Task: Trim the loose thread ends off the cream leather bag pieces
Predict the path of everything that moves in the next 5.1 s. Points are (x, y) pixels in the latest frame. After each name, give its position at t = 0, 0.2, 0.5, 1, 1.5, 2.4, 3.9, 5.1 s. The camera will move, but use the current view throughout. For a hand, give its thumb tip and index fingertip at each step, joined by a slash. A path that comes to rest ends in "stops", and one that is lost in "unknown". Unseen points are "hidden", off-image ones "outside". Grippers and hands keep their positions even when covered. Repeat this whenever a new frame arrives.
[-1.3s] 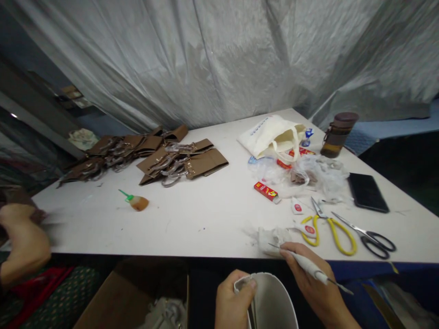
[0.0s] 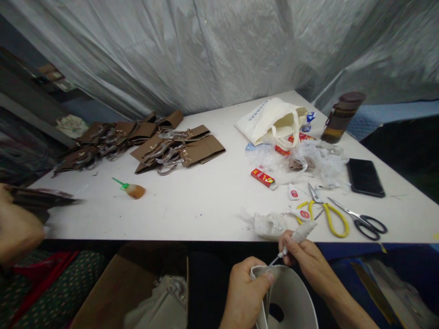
white-wrapped metal thread trimming tool: (299, 236) (299, 238) (299, 241) (304, 254) (304, 246) (297, 239) (335, 311) hidden
cream leather bag piece: (285, 302) (286, 304) (289, 307) (285, 305) (268, 299) (266, 301) (278, 322) outside
left hand: (272, 278)/(270, 280) (273, 278)/(271, 280) (277, 279)/(273, 284) (269, 280)/(269, 284) (256, 265)/(252, 266) (252, 263)/(249, 263) (260, 275)/(254, 273) outside/(102, 321)
right hand: (283, 236)/(280, 255) (282, 238)/(281, 258) (282, 241)/(284, 263) (282, 252)/(283, 272) (280, 236)/(276, 236) (279, 238)/(273, 249) (298, 281)/(280, 270) unknown

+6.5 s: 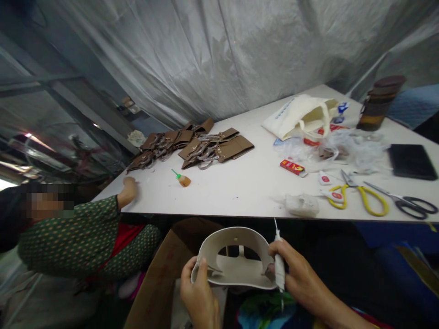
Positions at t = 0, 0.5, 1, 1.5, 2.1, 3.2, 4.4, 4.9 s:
white-wrapped metal thread trimming tool: (279, 267) (266, 279) (277, 246) (284, 238) (346, 212) (314, 214) (327, 208) (348, 211)
cream leather bag piece: (235, 260) (225, 283) (255, 272) (252, 263) (282, 252) (291, 246) (304, 254) (297, 253)
left hand: (202, 258)/(197, 258) (211, 273)/(211, 248) (257, 253)/(269, 242) (252, 234)/(253, 235) (291, 231)/(286, 233) (291, 229)/(290, 230) (302, 235)/(303, 238) (293, 233)/(294, 236)
right hand: (276, 267)/(272, 265) (274, 282)/(255, 283) (270, 243)/(269, 244) (273, 229)/(275, 226) (319, 203)/(316, 204) (298, 205)/(296, 203) (312, 207)/(314, 227) (322, 208)/(316, 220)

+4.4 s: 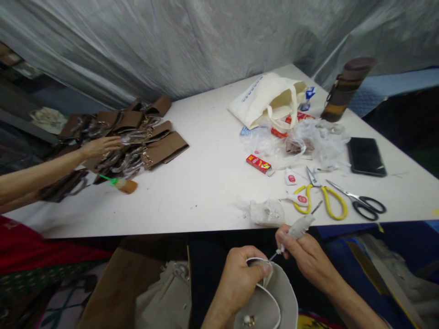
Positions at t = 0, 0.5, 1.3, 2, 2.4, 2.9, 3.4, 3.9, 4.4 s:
white-wrapped metal thread trimming tool: (296, 230) (319, 236) (281, 240) (287, 243) (284, 247) (285, 257) (314, 320) outside outside
cream leather bag piece: (270, 299) (262, 295) (249, 300) (250, 311) (251, 315) (251, 316) outside outside outside
left hand: (268, 269)/(269, 270) (258, 265)/(259, 266) (246, 267)/(244, 269) (245, 276)/(242, 276) (244, 279)/(242, 279) (245, 276)/(241, 277) (248, 289)/(244, 289) outside outside
right hand: (280, 233)/(281, 254) (291, 231)/(284, 245) (262, 226)/(260, 224) (263, 247)/(263, 264) (262, 251)/(261, 269) (260, 260)/(260, 274) (279, 291)/(264, 279) outside outside

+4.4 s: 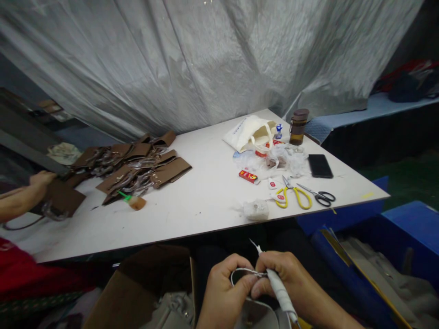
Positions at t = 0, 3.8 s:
white-wrapped metal thread trimming tool: (281, 292) (180, 246)
left hand: (254, 277)/(254, 281) (172, 307)/(174, 307)
right hand: (246, 287)/(261, 290) (179, 249)/(171, 243)

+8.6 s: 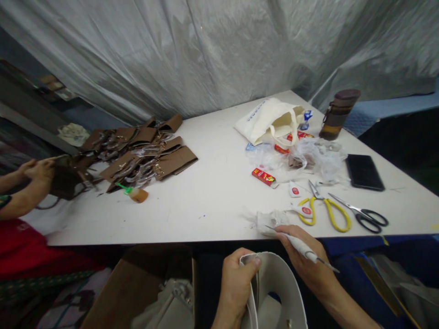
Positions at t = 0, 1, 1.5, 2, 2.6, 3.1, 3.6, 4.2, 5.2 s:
white-wrapped metal thread trimming tool: (301, 247) (312, 247) (303, 235) (302, 237) (319, 251) (301, 246) (280, 251) (297, 243) (282, 239)
cream leather bag piece: (274, 294) (279, 300) (291, 307) (295, 311) (289, 307) (275, 302) (270, 304) (270, 306) (273, 311)
left hand: (260, 260)/(259, 263) (267, 266)/(266, 265) (277, 272)/(276, 270) (279, 273)/(279, 274) (271, 270)/(270, 272) (260, 258)/(256, 259) (253, 256)/(249, 256) (252, 259)/(249, 258) (256, 260)/(253, 262)
right hand: (280, 237)/(276, 234) (283, 235)/(279, 238) (287, 237)/(284, 254) (286, 238)/(286, 260) (295, 246)/(288, 258) (280, 234)/(276, 234) (265, 236)/(266, 235) (275, 244)/(271, 255) (267, 241)/(263, 252)

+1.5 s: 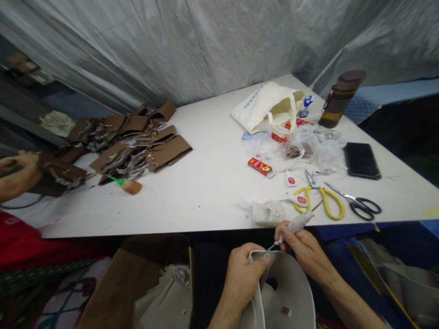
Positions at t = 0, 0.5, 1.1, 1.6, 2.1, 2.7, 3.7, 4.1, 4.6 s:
white-wrapped metal thread trimming tool: (296, 225) (296, 227) (311, 240) (294, 235) (273, 240) (290, 233) (275, 229) (306, 284) (276, 284)
cream leather bag piece: (282, 292) (286, 296) (280, 292) (266, 288) (262, 290) (262, 292) (264, 297) (264, 306) (266, 325)
left hand: (269, 260)/(269, 258) (271, 261)/(272, 262) (263, 259)/(262, 260) (253, 248)/(249, 248) (246, 246)/(242, 245) (245, 248)/(243, 247) (249, 250)/(246, 251) (247, 252)/(244, 255) (250, 265)/(247, 264)
right hand: (281, 227)/(276, 243) (280, 228)/(279, 248) (288, 236)/(281, 247) (273, 224)/(269, 224) (258, 226)/(260, 225) (268, 234)/(264, 244) (260, 232)/(256, 241) (275, 262)/(262, 254) (253, 269)/(254, 267)

